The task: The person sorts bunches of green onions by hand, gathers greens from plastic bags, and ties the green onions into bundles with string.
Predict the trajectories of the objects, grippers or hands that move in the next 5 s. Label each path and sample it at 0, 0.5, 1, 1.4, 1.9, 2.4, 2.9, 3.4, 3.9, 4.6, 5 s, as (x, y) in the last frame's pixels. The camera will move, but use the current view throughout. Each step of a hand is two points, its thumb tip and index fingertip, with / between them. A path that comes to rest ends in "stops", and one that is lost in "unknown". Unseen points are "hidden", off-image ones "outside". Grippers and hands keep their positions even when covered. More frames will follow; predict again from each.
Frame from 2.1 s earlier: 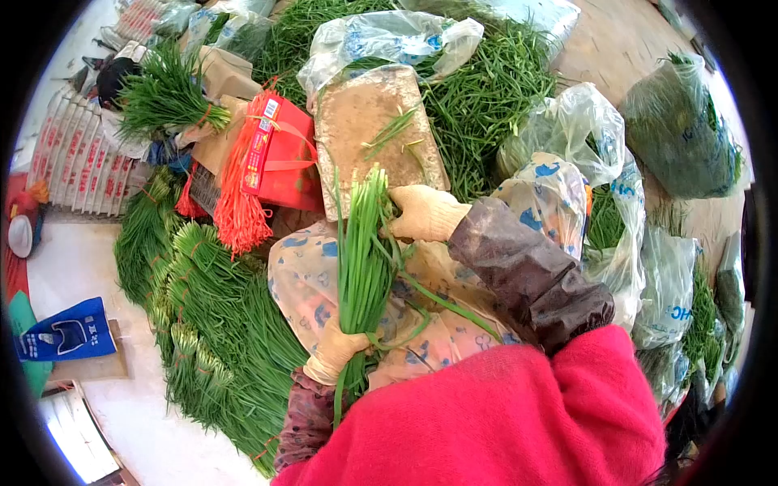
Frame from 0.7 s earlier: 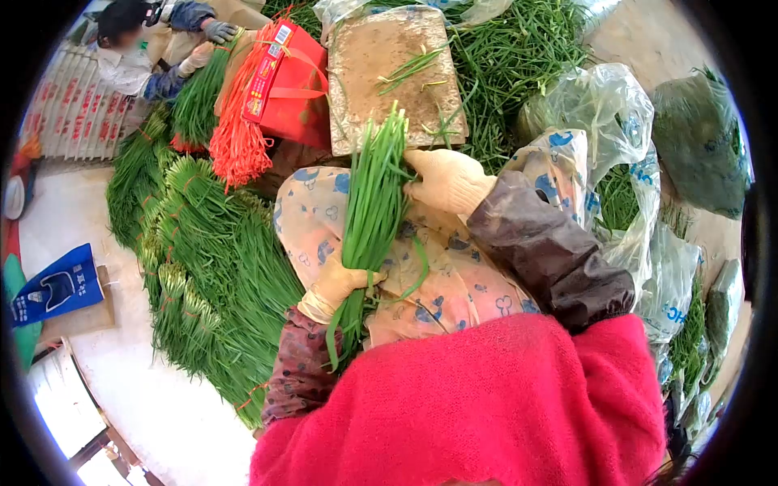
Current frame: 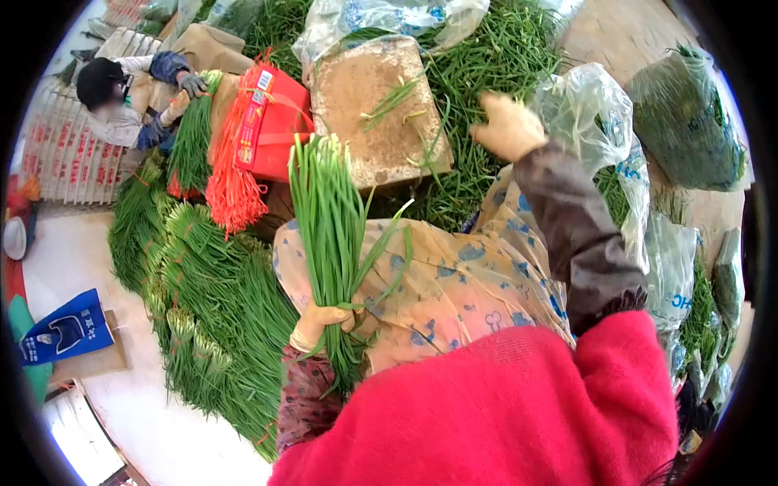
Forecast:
bunch of green onions: (331, 243) (323, 236) (314, 219) (406, 246) (405, 268) (416, 262) (405, 270) (410, 270) (420, 262) (406, 266) (403, 265)
left hand: (344, 309)/(354, 306) (341, 319)/(355, 307) (341, 318)/(346, 287) (379, 324)/(364, 266) (364, 318)/(330, 203) (414, 302)/(413, 259) (415, 301)/(404, 269) (416, 304)/(405, 271) (422, 304)/(414, 280) (413, 308)/(399, 277) (401, 308)/(389, 279)
right hand: (475, 125)/(489, 105) (364, 161)/(368, 170) (407, 158)/(389, 183) (394, 160)/(362, 175) (390, 169)/(359, 187) (464, 219)/(460, 186) (426, 256)/(418, 219) (422, 238)/(411, 219) (439, 190)/(436, 178) (429, 219)/(436, 193) (471, 108)/(473, 111)

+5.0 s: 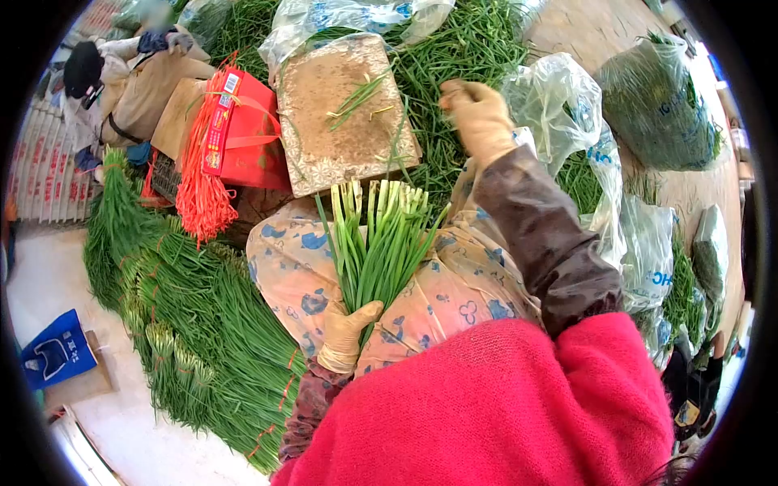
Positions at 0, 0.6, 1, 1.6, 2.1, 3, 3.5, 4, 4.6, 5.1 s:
bunch of green onions: (377, 261) (380, 256) (380, 256) (374, 257) (373, 258) (363, 278) (375, 277) (408, 223) (509, 163) (431, 247)
left hand: (378, 305)/(364, 276) (384, 302)/(370, 273) (386, 303)/(370, 273) (351, 301)/(345, 271) (366, 285)/(362, 274) (327, 254)/(326, 238) (346, 265)/(343, 239) (245, 146)/(264, 115) (207, 109)/(231, 77) (229, 162)/(255, 133)
right hand: (438, 99)/(440, 102) (463, 118)/(468, 113) (369, 200)/(375, 186) (448, 224)/(423, 182) (354, 205)/(347, 181) (368, 205)/(356, 187) (368, 196)/(358, 190) (403, 133)/(399, 116) outside (280, 194)/(275, 163)

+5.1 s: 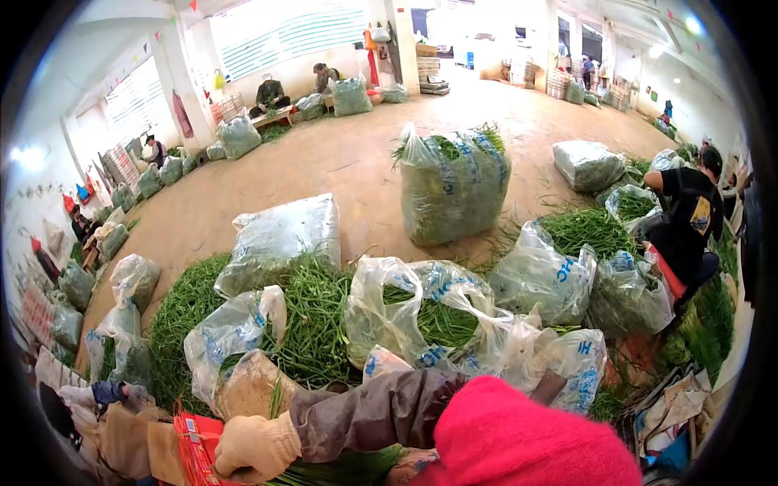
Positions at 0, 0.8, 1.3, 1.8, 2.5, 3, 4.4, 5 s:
bunch of green onions: (334, 468) outside outside (310, 416) (300, 378) (299, 409) (307, 398) (283, 403)
red tying string: hidden hidden hidden hidden hidden outside (266, 414) (273, 431)
left hand: (219, 474)/(222, 458) outside outside/(227, 482) outside outside outside (248, 399)/(251, 401) (250, 401)/(248, 380)
right hand: (241, 477)/(233, 468) (306, 451)/(296, 434) outside/(261, 476) (309, 421)/(301, 407) (287, 397)/(269, 375) (291, 432)/(270, 410) (274, 396)/(261, 397) (273, 374)/(269, 368)

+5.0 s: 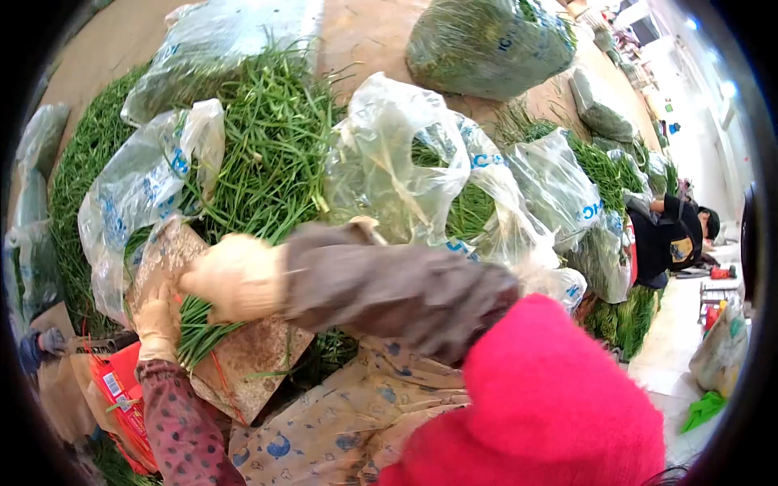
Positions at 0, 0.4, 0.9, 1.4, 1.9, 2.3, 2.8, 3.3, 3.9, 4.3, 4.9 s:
bunch of green onions: (225, 318) (242, 282) stops
bunch of green onions: hidden hidden hidden hidden (411, 171) (454, 185) (445, 213) (437, 215) (442, 222) (468, 210) (492, 247)
clear plastic bag of greens with blue print: (432, 188) (443, 185) (436, 177) (415, 175) (438, 176) stops
left hand: (174, 316)/(165, 279) (396, 259)/(401, 222) (392, 199)/(374, 169) (380, 178)/(351, 151) (452, 207)/(438, 183) (477, 210)/(466, 206) (428, 200)/(435, 210) (444, 217)/(441, 216) (444, 219)/(447, 225) (485, 214)/(492, 221) (502, 261)/(500, 260)
right hand: (219, 309)/(206, 288) (461, 233)/(454, 233) (503, 154)/(498, 145) (471, 155)/(462, 128) (457, 154)/(443, 128) (471, 199)/(468, 190) (495, 174)/(488, 179) (444, 253)/(456, 224) (477, 236)/(477, 233) (482, 266)/(480, 231) (541, 296)/(519, 268)

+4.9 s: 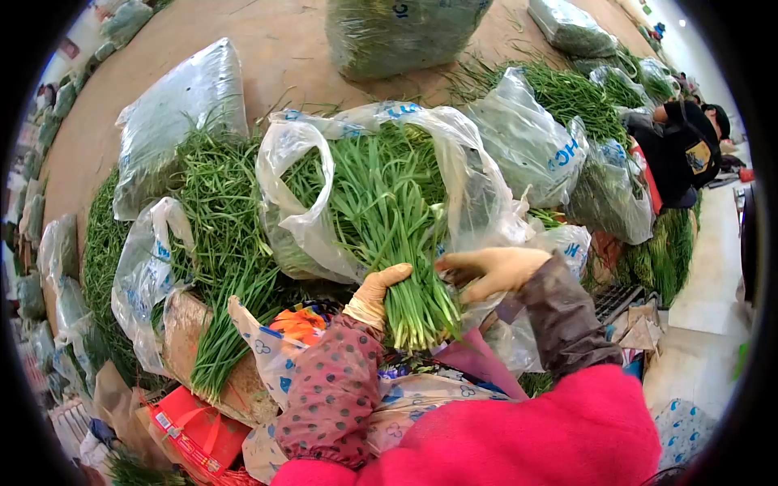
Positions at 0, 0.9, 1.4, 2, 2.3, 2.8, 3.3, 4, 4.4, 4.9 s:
bunch of green onions: (399, 255) (114, 415) (218, 416) (174, 434) (217, 449) (272, 468) (241, 467) (302, 473) outside (332, 478)
left hand: (407, 270)/(418, 263) (176, 448)/(148, 418) (222, 431)/(223, 412) (231, 441)/(191, 446) outside/(300, 454) (258, 472)/(258, 434) (276, 485)/(267, 460) outside/(332, 474) outside outside/(352, 483)
right hand: (466, 298)/(446, 266) (188, 453)/(144, 409) (239, 417)/(222, 400) (188, 450)/(169, 432) (226, 454)/(204, 446) outside (292, 479)/(258, 456) (252, 343)/(254, 349) (225, 363)/(219, 353) (273, 463)/(258, 453)

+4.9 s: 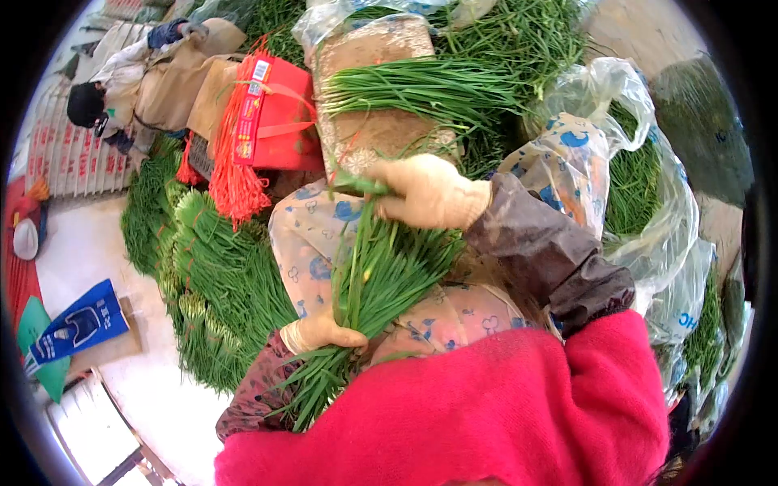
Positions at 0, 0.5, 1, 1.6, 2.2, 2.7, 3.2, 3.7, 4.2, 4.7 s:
bunch of green onions: (379, 286) (379, 265) (334, 273) (345, 258) (360, 270) (353, 269) (354, 253) (390, 292) (318, 240) (316, 251)
left hand: (366, 346)/(382, 310) (363, 341)/(363, 279) (336, 350)/(347, 316) (338, 329)/(328, 288) (348, 326)/(343, 283) (326, 334)/(329, 295) (288, 324)/(302, 283) (339, 310)/(365, 249) (299, 299)/(288, 253) (310, 312)/(312, 287)
right hand: (381, 206)/(371, 182) (481, 101)/(468, 102) (532, 81)/(537, 77) (406, 198)/(399, 183) (389, 217)/(392, 199) (432, 259)/(409, 222) (446, 187)/(439, 149) (427, 255)/(410, 228) (451, 160)/(438, 139) (449, 172)/(446, 143)

